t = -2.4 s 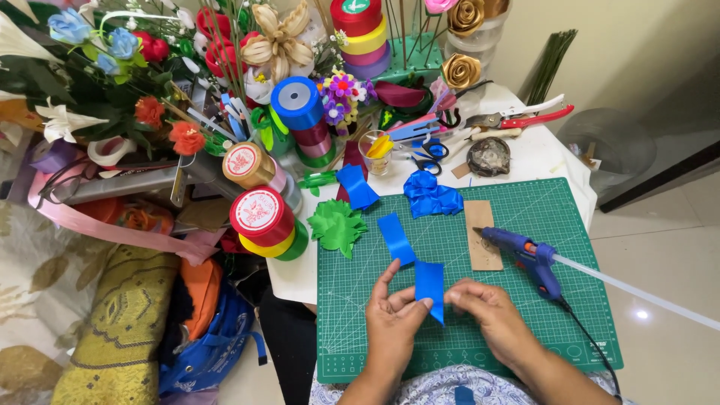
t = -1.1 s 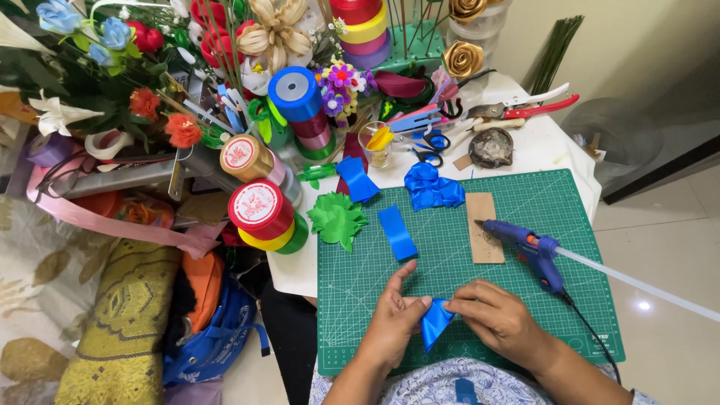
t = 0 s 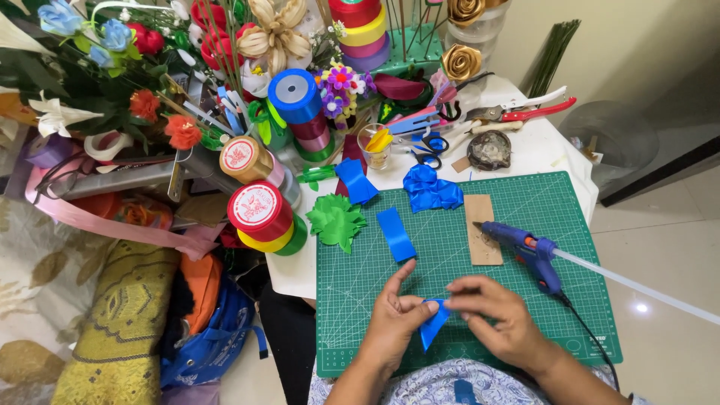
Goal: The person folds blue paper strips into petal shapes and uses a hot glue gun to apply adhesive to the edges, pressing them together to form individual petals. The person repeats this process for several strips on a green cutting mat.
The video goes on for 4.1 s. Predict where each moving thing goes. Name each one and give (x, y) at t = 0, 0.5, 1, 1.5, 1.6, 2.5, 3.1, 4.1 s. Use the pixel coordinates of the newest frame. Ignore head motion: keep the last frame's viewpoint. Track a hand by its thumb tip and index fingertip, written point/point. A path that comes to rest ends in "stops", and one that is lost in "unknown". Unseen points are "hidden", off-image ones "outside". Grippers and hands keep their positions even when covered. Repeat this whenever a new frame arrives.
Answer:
blue ribbon strip: (433, 321) (440, 307) (441, 299) (425, 290) (420, 286) (407, 283) stops
blue hot glue gun: (523, 244) (523, 244) (523, 244) (523, 244) (523, 244) (498, 316) (489, 319) (487, 319)
left hand: (436, 304)/(412, 262) (438, 297)/(404, 255) (439, 306)/(406, 262) (425, 298)/(405, 264) (421, 294)/(412, 280) (408, 290)/(392, 264) (412, 292)/(396, 267) (414, 293)/(399, 267)
right hand: (465, 313)/(446, 306) (443, 309)/(441, 310) (448, 298)/(455, 308) (511, 297)/(502, 290) (548, 298)/(542, 294) (495, 336)/(493, 314) (486, 333)/(486, 323) (484, 334)/(486, 326)

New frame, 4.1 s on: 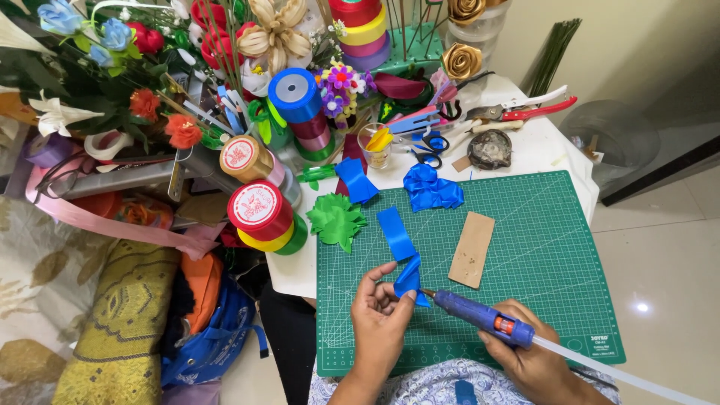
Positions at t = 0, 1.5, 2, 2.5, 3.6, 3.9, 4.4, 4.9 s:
blue ribbon strip: (409, 281) (408, 283) (408, 283) (408, 283) (416, 287) (422, 290) stops
blue hot glue gun: (485, 317) (491, 316) (490, 316) (490, 315) (503, 311) (497, 309) stops
left hand: (412, 292)/(396, 266) (409, 290)/(397, 265) (411, 291)/(399, 266) (412, 291)/(400, 266) (418, 295)/(407, 270) (424, 299)/(420, 278) stops
right hand: (482, 333)/(484, 324) (488, 331)/(490, 322) (487, 330)/(491, 329) (487, 329)/(491, 329) (498, 326)/(495, 307) (493, 323)/(491, 313) (493, 323)/(496, 317) (493, 323)/(498, 321)

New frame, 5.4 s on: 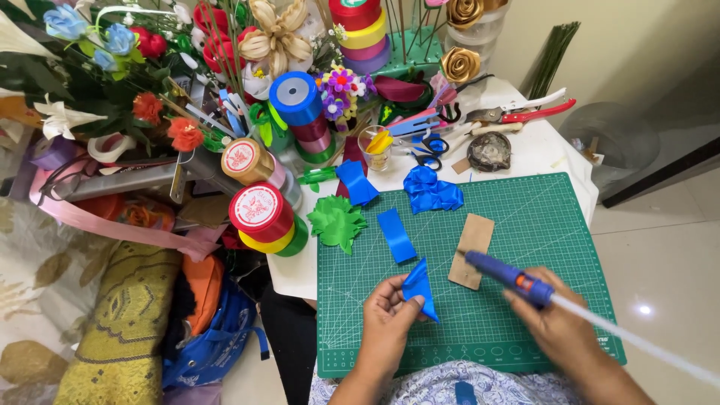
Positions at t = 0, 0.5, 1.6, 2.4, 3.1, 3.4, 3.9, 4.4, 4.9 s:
blue ribbon strip: (419, 289) (416, 287) (427, 286) (435, 292) (433, 292) (437, 297) (430, 312) (436, 320) (437, 325)
blue hot glue gun: (510, 277) (513, 248) stops
left hand: (420, 297)/(416, 279) (417, 294)/(408, 272) (430, 299)/(415, 272) (442, 311)/(421, 272) (429, 305)/(410, 267) (435, 306)/(412, 267) (426, 299)/(402, 264) (435, 305)/(417, 273) (436, 306)/(418, 272)
right hand: (506, 300)/(512, 291) (516, 276)/(532, 244) (443, 307)/(442, 306) (441, 305)/(449, 309) (444, 303)/(439, 311) (441, 309)/(450, 319) (452, 301)/(437, 303) (444, 301)/(442, 299) (452, 317)/(447, 306)

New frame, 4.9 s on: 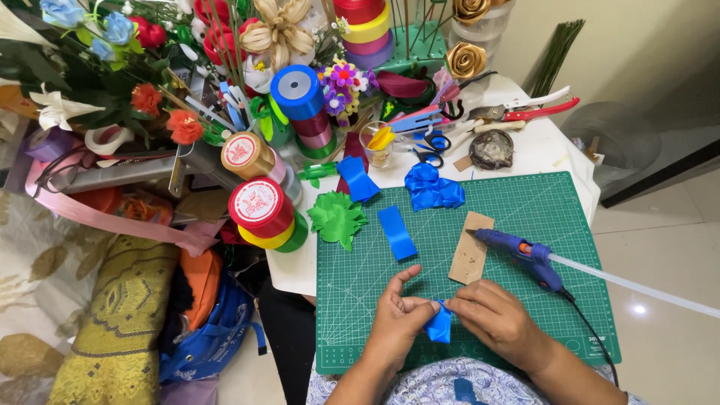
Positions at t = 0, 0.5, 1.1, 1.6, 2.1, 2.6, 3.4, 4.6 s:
blue ribbon strip: (439, 322) (437, 317) (434, 310) (437, 317) (418, 304) (432, 319) (408, 198) (410, 200)
blue ribbon strip: (397, 233) (397, 233) (397, 233) (397, 233) (397, 233) (397, 233) (397, 233) (442, 284)
left hand: (438, 303)/(420, 269) (434, 300)/(416, 268) (431, 291)/(395, 253) (435, 298)/(404, 259) (414, 288)/(382, 254) (432, 302)/(404, 260) (420, 199)/(415, 182) (446, 308)/(448, 299)
right hand: (455, 315)/(449, 303) (455, 314)/(443, 299) (442, 301)/(437, 303) (439, 302)/(447, 314) (484, 314)/(474, 311) (434, 294)/(436, 303) (462, 314)/(446, 291) (458, 290)/(442, 287)

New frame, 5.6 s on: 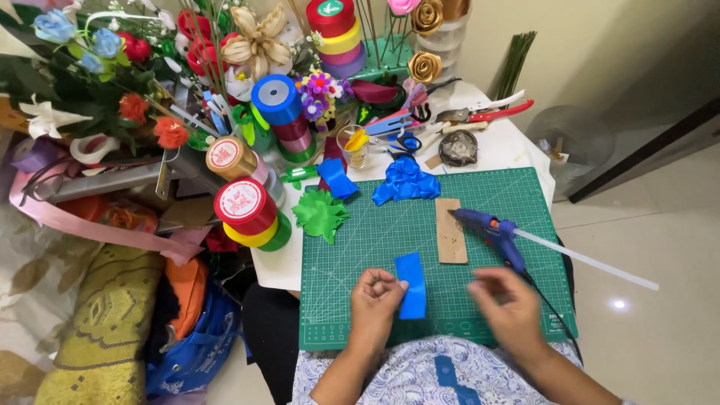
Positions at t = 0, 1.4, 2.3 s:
blue hot glue gun: (489, 227) (478, 297) (478, 298)
blue ribbon strip: (411, 286) (404, 306) (405, 307)
left hand: (404, 283)/(390, 282) (405, 304)/(399, 275) (406, 304)/(402, 278)
right hand: (471, 290)/(472, 275) (474, 313)/(473, 298) (474, 311)/(478, 312)

